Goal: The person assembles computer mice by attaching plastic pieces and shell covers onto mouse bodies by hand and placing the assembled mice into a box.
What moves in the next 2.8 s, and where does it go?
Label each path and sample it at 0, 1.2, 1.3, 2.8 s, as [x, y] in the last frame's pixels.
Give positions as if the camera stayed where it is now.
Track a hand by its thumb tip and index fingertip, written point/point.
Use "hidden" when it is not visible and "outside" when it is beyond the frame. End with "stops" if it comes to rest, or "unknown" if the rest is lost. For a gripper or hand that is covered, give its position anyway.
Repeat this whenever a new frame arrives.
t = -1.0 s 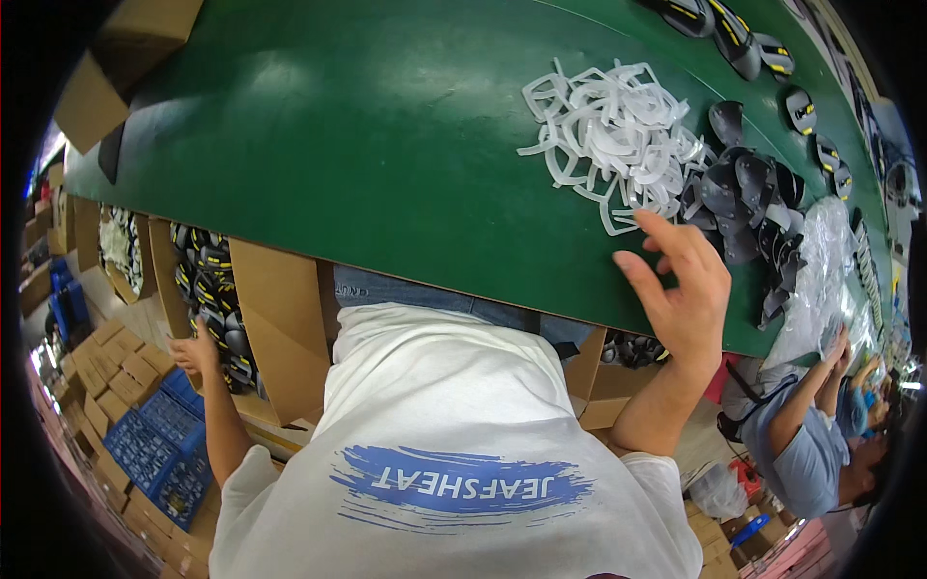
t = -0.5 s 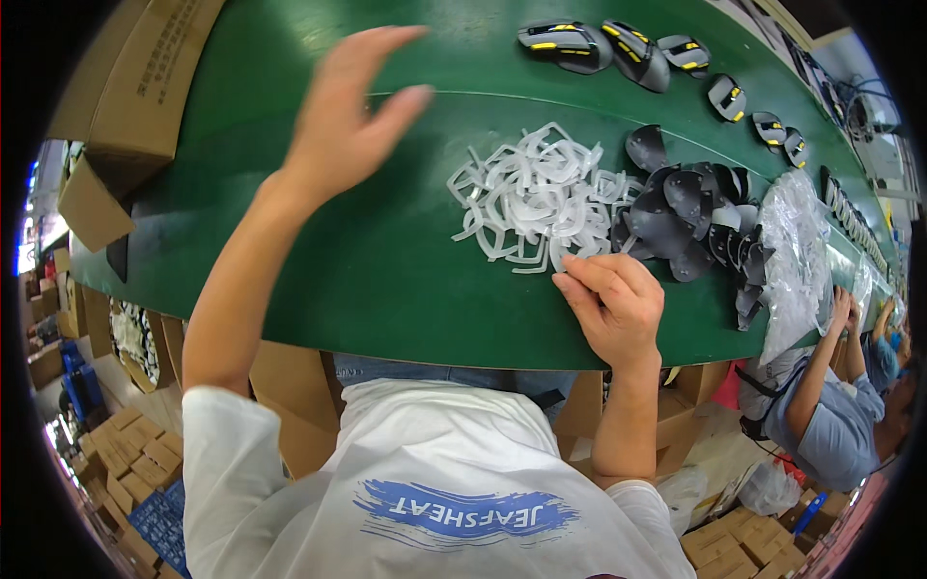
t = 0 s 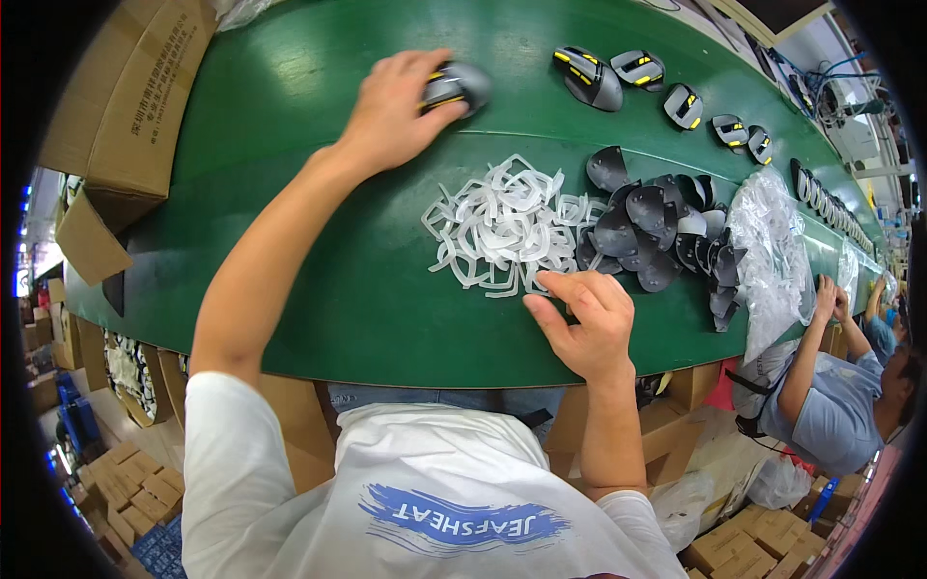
grey and black mouse with yellow accents: [452, 90] [522, 95] [509, 94] hidden
grey and black mouse with yellow accents: [588, 78] [511, 48] [494, 46] hidden
left hand: [454, 106]/[446, 53] [506, 125]/[515, 71] [497, 121]/[502, 67] [143, 333]/[117, 308]
right hand: [525, 299]/[542, 284] [536, 289]/[543, 289] [536, 290]/[541, 290] [563, 321]/[564, 315]

